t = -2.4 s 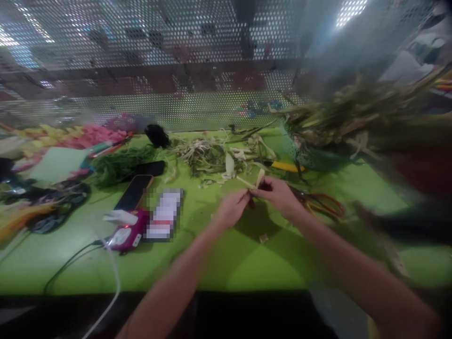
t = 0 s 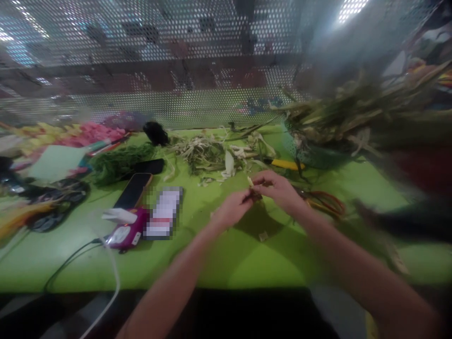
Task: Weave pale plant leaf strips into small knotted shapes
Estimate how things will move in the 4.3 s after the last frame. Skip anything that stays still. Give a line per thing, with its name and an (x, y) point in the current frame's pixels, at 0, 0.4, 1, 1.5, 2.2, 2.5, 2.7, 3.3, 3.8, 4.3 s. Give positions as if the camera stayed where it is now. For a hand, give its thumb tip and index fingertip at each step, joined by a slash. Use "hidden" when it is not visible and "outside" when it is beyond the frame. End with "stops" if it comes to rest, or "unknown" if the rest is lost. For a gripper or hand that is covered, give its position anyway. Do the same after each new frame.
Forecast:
left hand: (256, 199)/(260, 200) (260, 202)/(262, 207) (248, 188)/(254, 188) (245, 189)/(251, 192) (248, 185)/(249, 185) (248, 185)/(248, 185) (246, 186)/(247, 188) (246, 188)/(244, 185) (248, 188)/(245, 186) (247, 187)/(248, 186)
right hand: (254, 188)/(255, 184) (258, 184)/(262, 186) (252, 188)/(254, 189) (253, 191)/(255, 194) (250, 192)/(254, 187) (250, 193)/(252, 189) (252, 196)/(251, 195) (248, 195)/(250, 192) (247, 195)/(249, 196) (252, 189)/(254, 187)

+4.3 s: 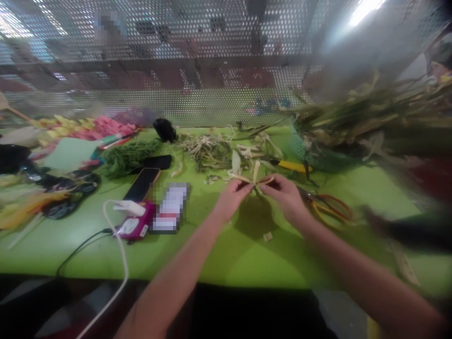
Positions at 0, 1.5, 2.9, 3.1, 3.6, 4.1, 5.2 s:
left hand: (254, 186)/(254, 185) (265, 197)/(268, 202) (258, 188)/(259, 191) (255, 183)/(254, 186) (256, 186)/(254, 187) (252, 182)/(248, 182) (256, 187)/(253, 189)
right hand: (259, 189)/(261, 187) (261, 189)/(261, 183) (267, 181)/(268, 178) (261, 186)/(263, 187) (259, 188)/(259, 188) (259, 191)/(254, 185) (261, 185)/(262, 185)

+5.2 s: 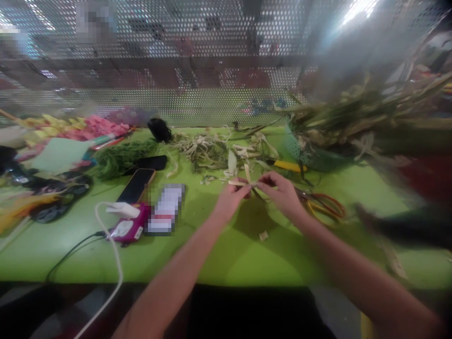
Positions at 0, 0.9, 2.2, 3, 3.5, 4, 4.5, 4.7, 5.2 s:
left hand: (252, 187)/(250, 189) (253, 191)/(251, 193) (255, 201)/(253, 206) (259, 196)/(259, 196) (256, 200)/(258, 197) (257, 200)/(255, 195) (257, 199)/(250, 191) stops
right hand: (257, 185)/(258, 185) (258, 186)/(260, 182) (251, 195)/(252, 193) (259, 190)/(254, 190) (256, 192)/(250, 188) (257, 190)/(254, 188) (258, 191)/(255, 188) stops

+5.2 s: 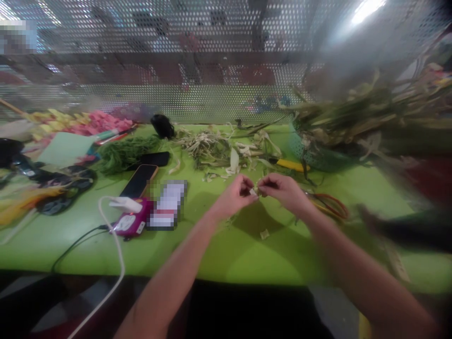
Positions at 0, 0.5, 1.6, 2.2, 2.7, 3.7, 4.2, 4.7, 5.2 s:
left hand: (260, 197)/(252, 188) (260, 199)/(254, 190) (259, 197)/(252, 193) (257, 197)/(252, 192) (253, 190)/(254, 188) (253, 190)/(253, 192) (253, 190)/(252, 192) (256, 193)/(254, 189) (252, 185)/(246, 182)

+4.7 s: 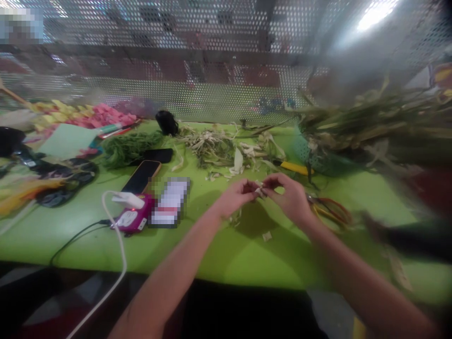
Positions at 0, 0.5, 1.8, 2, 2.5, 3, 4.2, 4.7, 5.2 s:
left hand: (260, 195)/(258, 191) (256, 186)/(250, 183) (257, 188)/(253, 187) (259, 188)/(255, 187) (257, 189)/(254, 189) (258, 186)/(257, 194) (260, 193)/(262, 198) (265, 200)/(268, 204) (264, 190)/(262, 196)

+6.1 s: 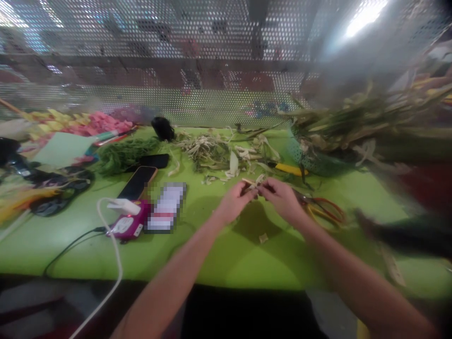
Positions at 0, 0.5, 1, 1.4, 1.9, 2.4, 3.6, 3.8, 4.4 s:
left hand: (258, 190)/(256, 190) (255, 191)/(254, 194) (265, 204)/(268, 205) (254, 186)/(257, 192) (252, 186)/(253, 186) (257, 188)/(257, 185) (251, 184)/(251, 187) (249, 184)/(248, 191) (249, 185)/(247, 192)

